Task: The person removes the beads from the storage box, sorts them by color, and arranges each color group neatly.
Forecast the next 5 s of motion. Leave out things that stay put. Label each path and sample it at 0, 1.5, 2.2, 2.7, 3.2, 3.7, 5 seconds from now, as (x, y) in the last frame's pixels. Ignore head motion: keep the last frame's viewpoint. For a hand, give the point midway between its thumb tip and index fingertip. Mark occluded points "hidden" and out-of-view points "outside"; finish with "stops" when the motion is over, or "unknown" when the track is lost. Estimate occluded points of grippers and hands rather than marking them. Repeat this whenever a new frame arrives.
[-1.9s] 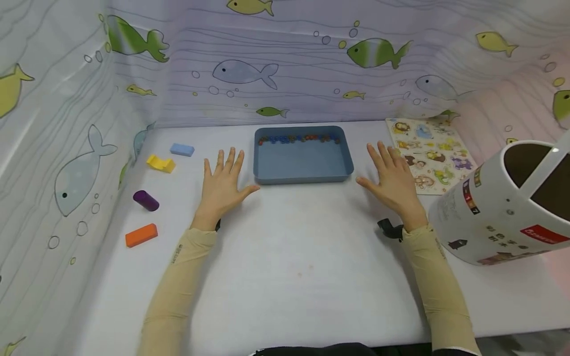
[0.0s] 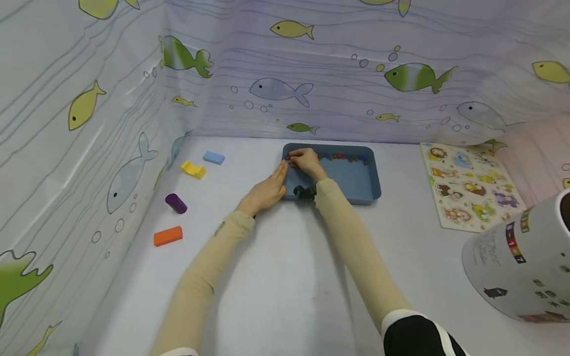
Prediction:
orange-amber glass bead: (290, 162) (260, 221) stops
right hand: (284, 157) (254, 224) (253, 226) (261, 217) (289, 156) (286, 153) (289, 161)

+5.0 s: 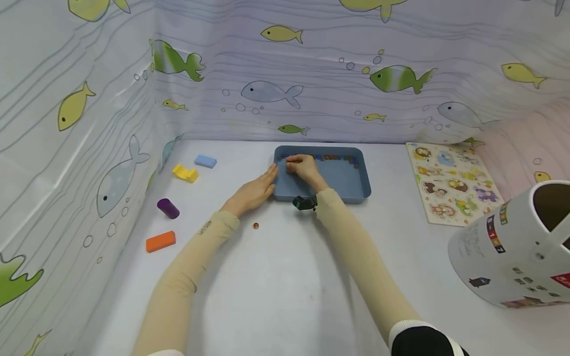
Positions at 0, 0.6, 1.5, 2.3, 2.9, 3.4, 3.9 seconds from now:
olive-amber glass bead: (287, 162) (284, 162) (271, 213) (267, 225) stops
right hand: (281, 162) (279, 162) (267, 213) (260, 229) (259, 229) (266, 213) (291, 170)

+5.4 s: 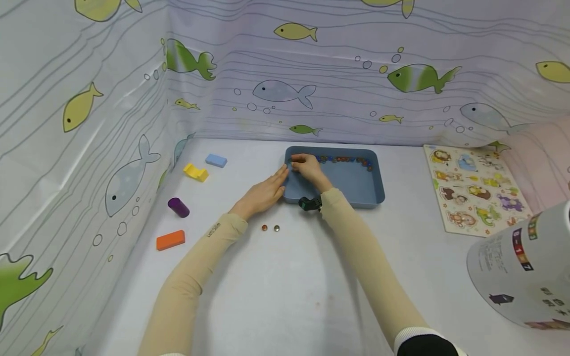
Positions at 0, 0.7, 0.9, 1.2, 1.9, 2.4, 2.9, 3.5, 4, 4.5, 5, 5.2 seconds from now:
olive-amber glass bead: (292, 164) (291, 167) (292, 168) (296, 169) (301, 177) (294, 214) (293, 228) stops
right hand: (286, 160) (283, 169) (286, 167) (288, 166) (295, 178) (290, 214) (288, 228) (285, 230) (298, 206) (323, 155) stops

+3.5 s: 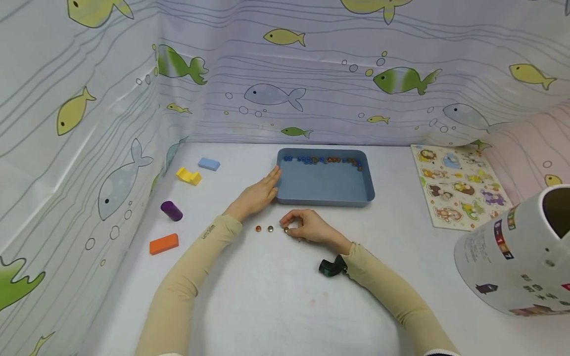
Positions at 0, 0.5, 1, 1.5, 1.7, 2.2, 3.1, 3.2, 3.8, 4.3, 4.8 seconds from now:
olive-amber glass bead: hidden (315, 161) hidden hidden hidden (315, 162) (319, 160) (319, 161) (310, 169) (300, 201) (298, 225)
right hand: (278, 230) (290, 206) (314, 155) (314, 151) (312, 153) (310, 163) (316, 158) (315, 159) (306, 168) (296, 200) (293, 226)

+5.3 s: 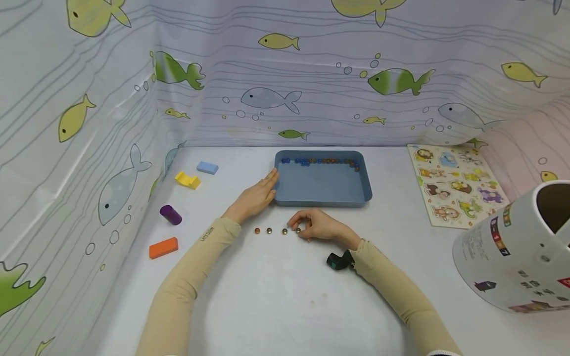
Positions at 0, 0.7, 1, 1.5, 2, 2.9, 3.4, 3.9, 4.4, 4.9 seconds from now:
olive-amber glass bead: hidden (324, 161) (324, 161) hidden hidden (315, 161) (314, 164) (315, 162) (318, 163) (324, 173)
right hand: (288, 232) (295, 214) (299, 197) (301, 167) (306, 145) (310, 157) (311, 164) (311, 162) (313, 164) (317, 172)

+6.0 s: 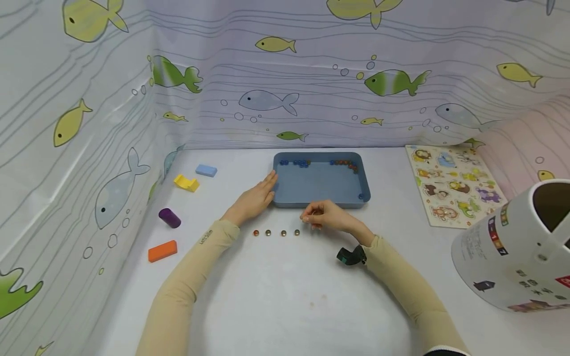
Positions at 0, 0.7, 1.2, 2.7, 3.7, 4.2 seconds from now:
olive-amber glass bead: (305, 219) (305, 229) (310, 233) stops
right hand: (299, 220) (299, 230) (302, 219) (304, 157) (313, 163) (314, 159)

